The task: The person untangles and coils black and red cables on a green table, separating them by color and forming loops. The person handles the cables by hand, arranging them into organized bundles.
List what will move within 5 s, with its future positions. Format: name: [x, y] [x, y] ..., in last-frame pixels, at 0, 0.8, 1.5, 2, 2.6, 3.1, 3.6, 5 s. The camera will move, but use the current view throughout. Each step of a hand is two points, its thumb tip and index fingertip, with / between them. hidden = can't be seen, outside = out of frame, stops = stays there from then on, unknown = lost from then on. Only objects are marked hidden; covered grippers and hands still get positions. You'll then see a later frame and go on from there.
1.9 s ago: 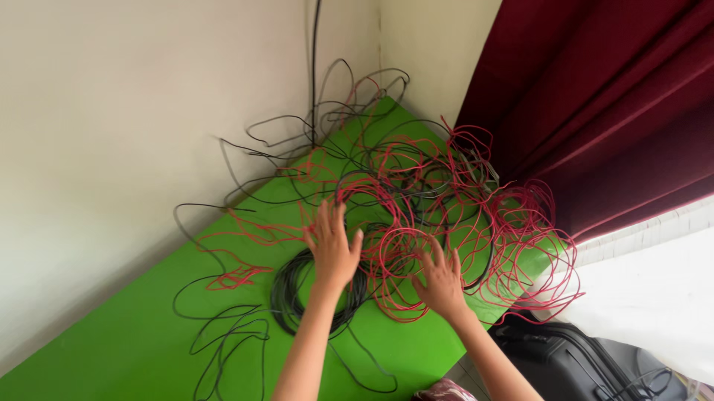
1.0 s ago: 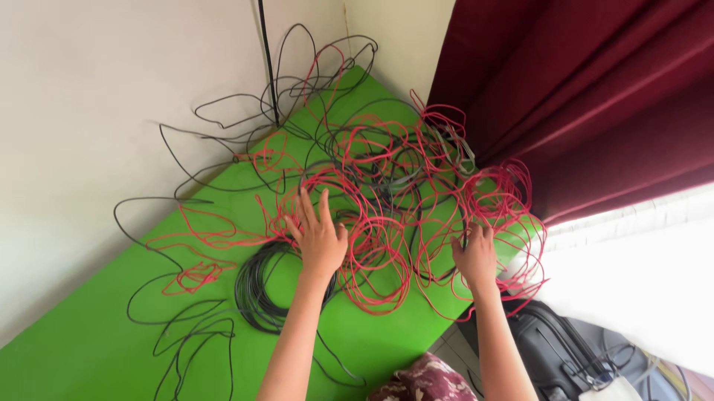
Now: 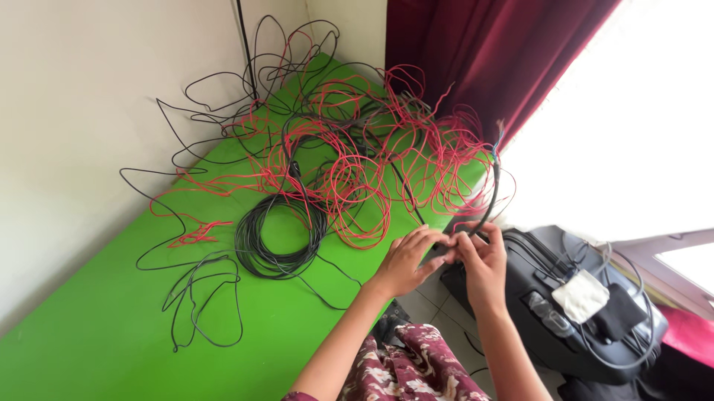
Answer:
thick black power cable: [430, 232] [442, 327] outside outside outside outside outside outside
left hand: [441, 261]/[443, 239] [354, 328]/[378, 337] outside outside outside outside outside outside
right hand: [463, 237]/[467, 227] [424, 307]/[421, 300] outside outside outside outside/[268, 381] [308, 399]/[310, 393] outside/[360, 394]

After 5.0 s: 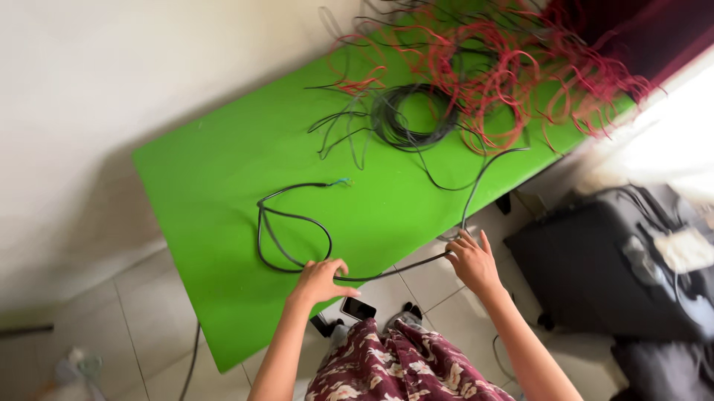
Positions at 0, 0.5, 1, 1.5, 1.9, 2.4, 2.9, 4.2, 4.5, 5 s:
thick black power cable: [374, 276] [363, 265] [349, 246] [303, 277] [331, 254] [369, 213] [371, 227] [358, 205] [358, 202] [346, 201]
left hand: [358, 296]/[344, 274] [329, 260]/[316, 241] [337, 226]/[336, 218] [414, 237]/[413, 241] [378, 285]/[390, 285] [337, 221]/[343, 221] [453, 197]/[453, 212] [438, 224]/[431, 235] [415, 243]/[409, 256] [313, 198]/[309, 203]
right hand: [447, 256]/[447, 249] [424, 252]/[429, 249] [412, 257]/[416, 255] [381, 288]/[381, 276] [459, 218]/[443, 217] [503, 177]/[492, 175] [424, 259]/[421, 256] [393, 269]/[389, 260] [470, 215]/[437, 213] [463, 198]/[457, 197]

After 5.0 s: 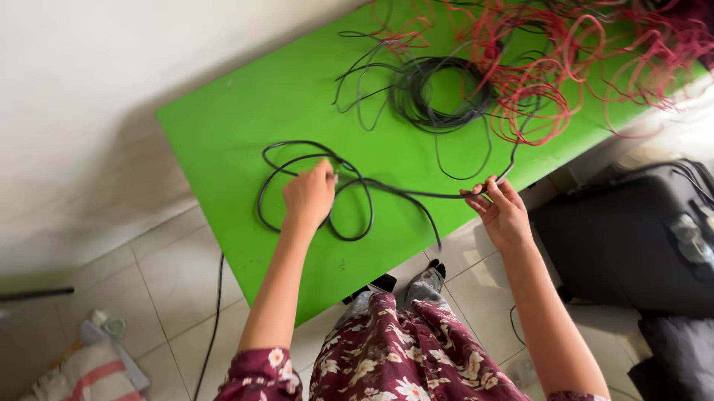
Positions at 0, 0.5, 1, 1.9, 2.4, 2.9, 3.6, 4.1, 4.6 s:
thick black power cable: [368, 182] [365, 194] [338, 212] [352, 219] [381, 212] [372, 200] [372, 215] [380, 206] [398, 198]
tangled red wire: [558, 67] [558, 67] [558, 67] [558, 67] [558, 67] [558, 60] [581, 57] stops
left hand: [334, 177]/[330, 181] [336, 185]/[327, 178] [304, 218]/[293, 213] [477, 177]/[467, 173] [479, 214]/[463, 221] [447, 222]/[437, 235] [440, 239]/[432, 247] [452, 213]/[441, 198] [512, 189]/[508, 178]
right hand: [493, 183]/[487, 182] [471, 204]/[464, 205] [456, 200]/[449, 201] [444, 220]/[438, 215] [516, 156]/[526, 161] [518, 119]/[510, 129] [496, 128]/[496, 128] [529, 142]/[520, 142] [583, 152]/[578, 140]

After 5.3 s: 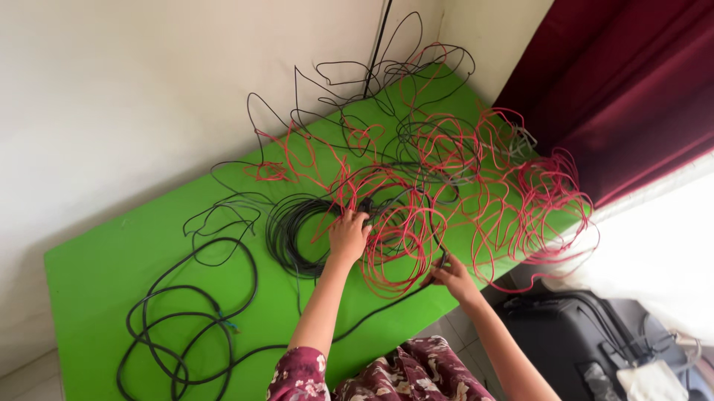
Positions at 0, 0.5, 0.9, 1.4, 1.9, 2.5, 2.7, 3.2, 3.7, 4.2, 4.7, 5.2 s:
thick black power cable: [273, 346] [318, 350] [318, 348] [293, 351] [323, 340] [312, 338] [301, 340] [290, 336] [309, 346] [310, 349] [297, 343] [282, 344]
tangled red wire: [446, 206] [439, 219] [424, 218] [424, 218] [424, 218] [424, 218] [424, 218] [424, 218] [424, 218] [412, 229] [418, 208] [412, 209]
left hand: [369, 227]/[365, 219] [341, 195]/[348, 203] [375, 223]/[371, 226] [416, 297]/[415, 298] [360, 248]/[341, 273] [334, 231]/[339, 233] [311, 246]/[321, 245] [333, 329]/[333, 309] [335, 234]/[343, 239] [320, 250]/[321, 253] [316, 240]/[318, 250] [282, 234]/[283, 225]
right hand: [433, 268]/[435, 264] [429, 272]/[428, 274] [423, 260]/[422, 264] [434, 262]/[433, 279] [466, 283]/[457, 296] [434, 282]/[442, 262] [394, 246]/[381, 247] [343, 226]/[335, 214] [359, 297]/[343, 277] [347, 296]/[343, 270] [355, 261]/[349, 229] [366, 256]/[358, 224]

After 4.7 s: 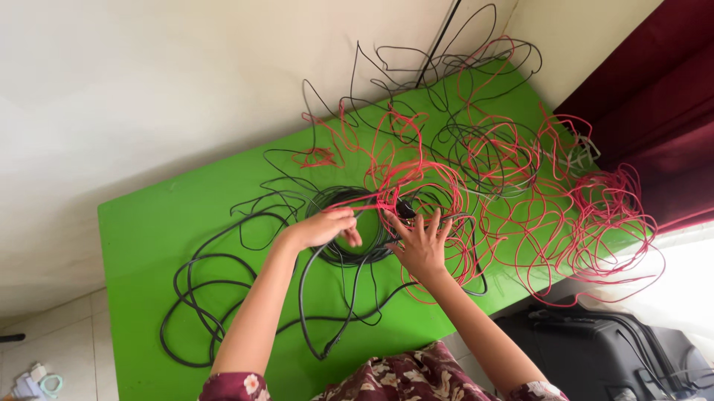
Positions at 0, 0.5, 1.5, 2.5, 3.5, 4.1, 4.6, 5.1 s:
thick black power cable: [324, 319] [310, 317] [290, 332] [286, 323] [257, 336] [265, 335] [338, 313] [322, 319]
left hand: [354, 219]/[354, 229] [321, 207]/[322, 199] [320, 262]/[325, 266] [290, 250]/[293, 256] [349, 294]/[349, 294] [224, 313]/[233, 306] [324, 295]/[315, 274] [451, 307]/[448, 303]
right hand: [388, 245]/[387, 212] [399, 242]/[397, 208] [400, 203]/[408, 203] [411, 203]/[419, 185] [429, 311]/[427, 305] [425, 290]/[421, 284] [478, 290]/[462, 289] [490, 333]/[475, 338]

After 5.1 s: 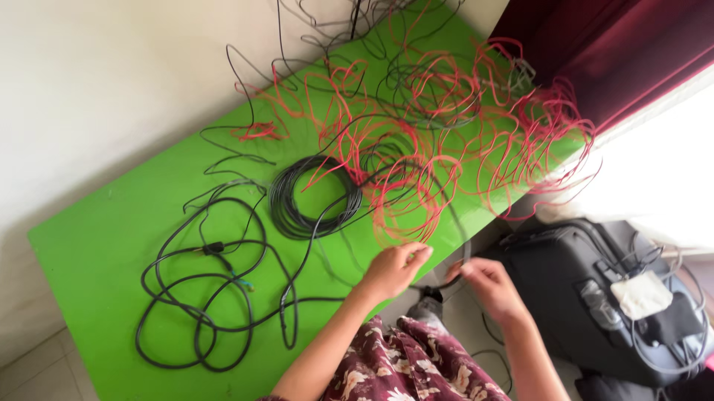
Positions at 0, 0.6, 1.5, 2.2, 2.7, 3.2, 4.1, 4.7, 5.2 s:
thick black power cable: [307, 299] [326, 294] [328, 294] [278, 293] [314, 282] [331, 239] [333, 232] [313, 236] [319, 270]
tangled red wire: [441, 156] [441, 156] [441, 156] [441, 156] [451, 165] [450, 111] stops
coil of thin black wire: [316, 197] [316, 197] [316, 197] [316, 197] [316, 197] [316, 197] [333, 120] [328, 134] [328, 134]
left hand: [427, 253]/[423, 251] [461, 244]/[453, 239] [386, 262]/[373, 264] [327, 295]/[311, 298] [373, 253]/[347, 233] [368, 190]/[350, 178] [382, 181]/[372, 155] [312, 242]/[304, 242] [319, 247]/[301, 239]
right hand: [466, 268]/[454, 277] [453, 201]/[438, 217] [488, 175]/[468, 182] [455, 242]/[450, 234] [432, 251]/[432, 243] [433, 177]/[434, 170] [538, 125]/[532, 117] [503, 149]/[480, 155] [468, 168]/[456, 178]

